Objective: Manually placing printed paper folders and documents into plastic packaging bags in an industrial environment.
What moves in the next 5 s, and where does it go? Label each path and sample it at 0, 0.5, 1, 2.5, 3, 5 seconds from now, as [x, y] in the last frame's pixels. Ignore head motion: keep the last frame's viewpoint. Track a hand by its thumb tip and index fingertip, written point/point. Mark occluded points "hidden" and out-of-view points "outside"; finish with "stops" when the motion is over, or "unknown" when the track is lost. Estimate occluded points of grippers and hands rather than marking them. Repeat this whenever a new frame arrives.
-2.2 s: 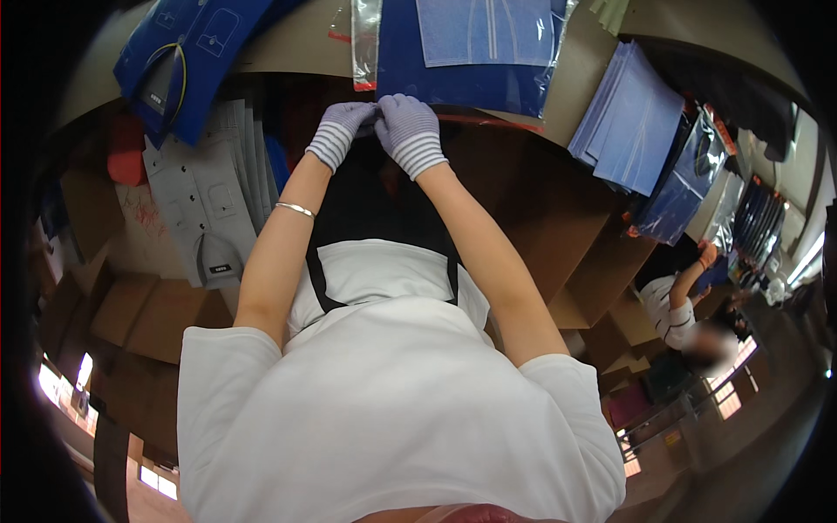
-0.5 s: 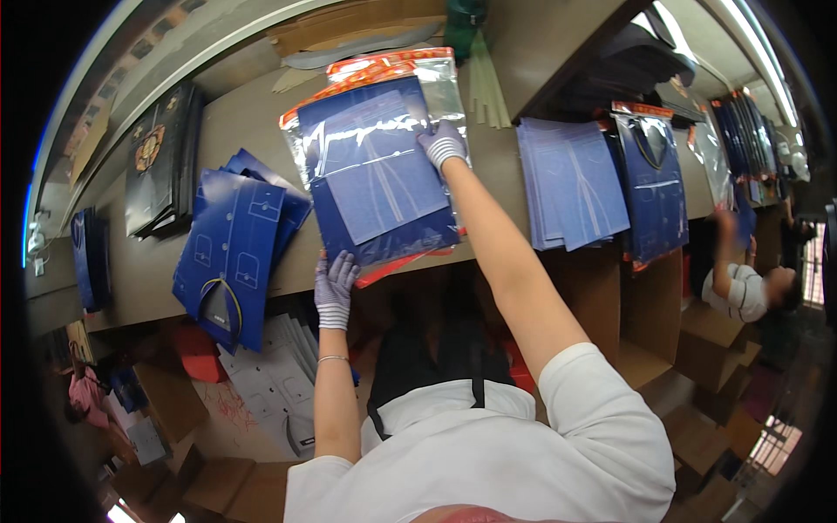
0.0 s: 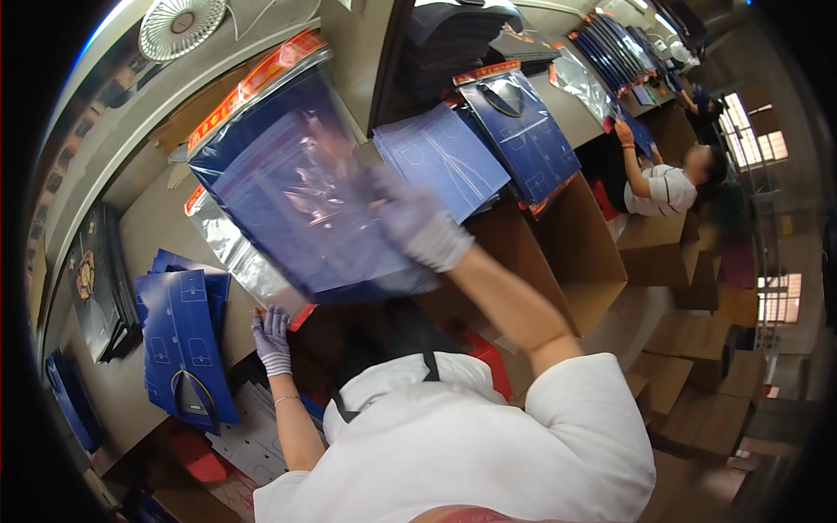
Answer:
plastic bag packed with blue folders: [301, 186] [562, 105] [521, 119] stops
dark blue shirt-print folder: [180, 346] [180, 346] [178, 348] [411, 242] [395, 280] [376, 296]
clear plastic bag with red edges: [242, 255] [242, 255] [242, 255] [274, 232] [272, 220] [275, 240]
left hand: [251, 323]/[257, 307] [249, 347]/[252, 334] [212, 334]/[191, 330] [300, 273]/[299, 273] [234, 254]/[227, 251] [297, 321]/[293, 317]
right hand: [377, 200]/[371, 166] [527, 118]/[528, 118] [472, 149]/[469, 151] [501, 304]/[507, 292] [486, 321]/[493, 303] [454, 319]/[454, 309]

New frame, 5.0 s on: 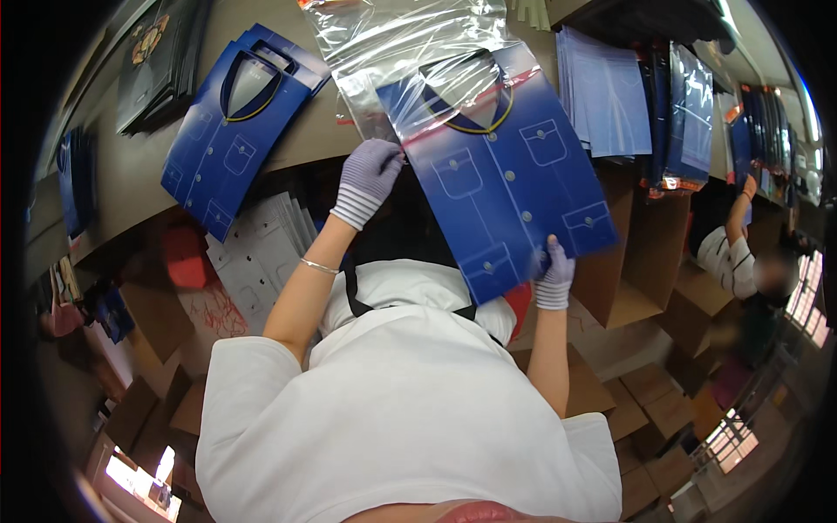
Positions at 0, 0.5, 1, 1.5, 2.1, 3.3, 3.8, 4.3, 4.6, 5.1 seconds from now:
dark blue shirt-print folder: [497, 170] [466, 137] [465, 147] [464, 151] [456, 132] [423, 54] [416, 59] [438, 47] [415, 55] [413, 53]
clear plastic bag with red edges: [412, 59] [421, 46] [427, 55] [432, 56] [428, 60] [420, 53] [411, 57] [432, 47] [414, 56] [412, 53]
light blue jeans-print sheet: [609, 99] [609, 99] [609, 99] [609, 99] [609, 99] [609, 99] [618, 148] [542, 151] [554, 152] [507, 155]
left hand: [392, 150]/[388, 144] [392, 98]/[390, 100] [400, 110]/[395, 113] [393, 104]/[387, 106] [378, 109]/[376, 112] [429, 146]/[429, 141] [428, 114]/[428, 112] [462, 85]/[460, 81] [453, 83]/[451, 79] [452, 84]/[448, 78]
right hand: [550, 239]/[551, 229] [539, 88]/[542, 88] [539, 98]/[531, 102] [535, 102]/[533, 101] [525, 124]/[525, 123] [559, 145]/[556, 146] [619, 200]/[613, 195] [538, 223]/[524, 220] [538, 232]/[532, 230] [505, 225]/[490, 227]

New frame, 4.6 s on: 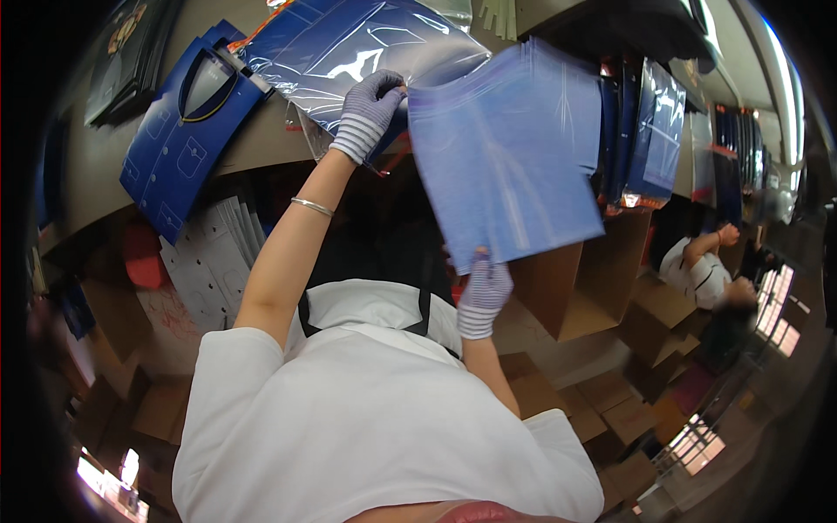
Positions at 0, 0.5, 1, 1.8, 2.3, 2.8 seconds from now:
dark blue shirt-print folder: [364, 63] [360, 60] [352, 62] [301, 78] [283, 101] [283, 101]
clear plastic bag with red edges: [364, 63] [360, 60] [352, 62] [298, 75] [279, 99] [279, 99]
light blue jeans-print sheet: [504, 167] [455, 168] [417, 129] [322, 51] stops
left hand: [405, 91]/[404, 87] [404, 92]/[401, 85] [364, 118]/[364, 107] [331, 145]/[327, 138] [312, 295]/[312, 284] [296, 233]/[296, 223]
right hand: [481, 249]/[476, 246] [447, 241]/[433, 242] [402, 193]/[393, 213] [408, 270]/[402, 263] [400, 288]/[401, 270] [401, 253]/[403, 249]

